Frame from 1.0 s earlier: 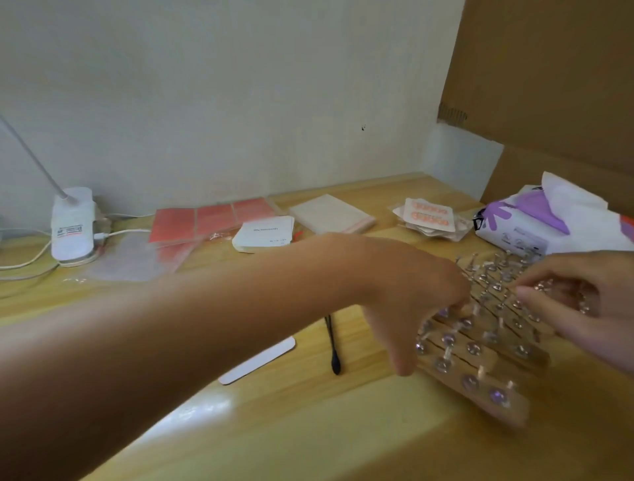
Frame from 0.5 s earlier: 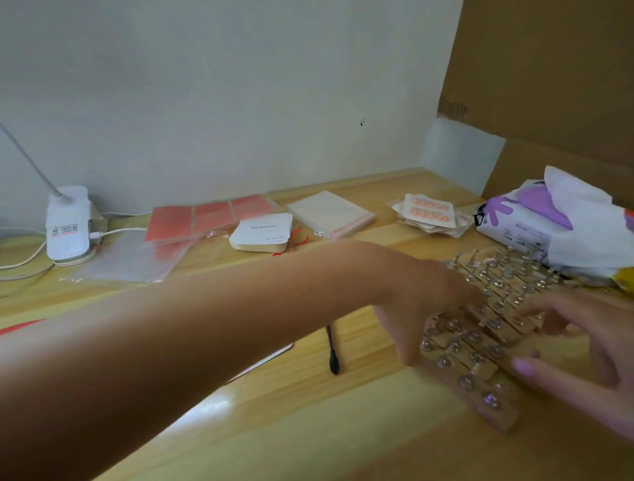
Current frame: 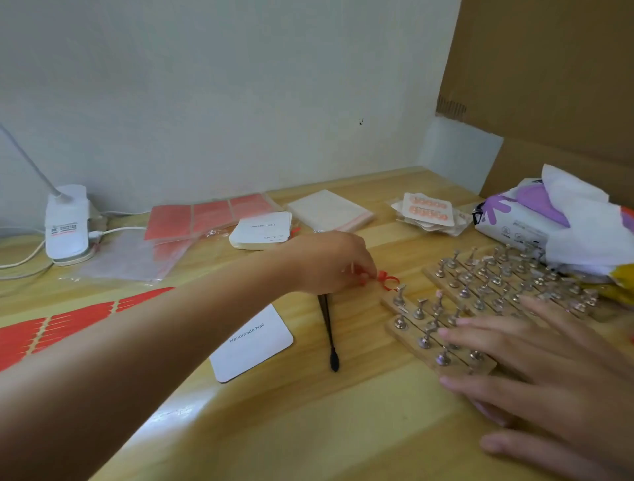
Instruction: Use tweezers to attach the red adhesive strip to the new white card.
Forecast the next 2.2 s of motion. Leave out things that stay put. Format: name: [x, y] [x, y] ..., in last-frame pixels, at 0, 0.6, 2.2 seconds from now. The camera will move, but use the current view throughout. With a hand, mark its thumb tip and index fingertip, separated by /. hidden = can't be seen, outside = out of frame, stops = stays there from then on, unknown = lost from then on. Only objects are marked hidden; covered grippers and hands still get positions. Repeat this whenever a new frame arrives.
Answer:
wooden nail holder strip with metal stands: [443, 364] [429, 351] [423, 326]
wooden nail holder strip with metal stands: [438, 330] [434, 329] [443, 318]
wooden nail holder strip with metal stands: [466, 325] [447, 313] [464, 314]
left hand: [365, 273]/[381, 272] [336, 269]/[409, 253] [399, 316]/[404, 251]
right hand: [428, 444]/[405, 401] [424, 390]/[429, 365] [465, 313]/[496, 318]

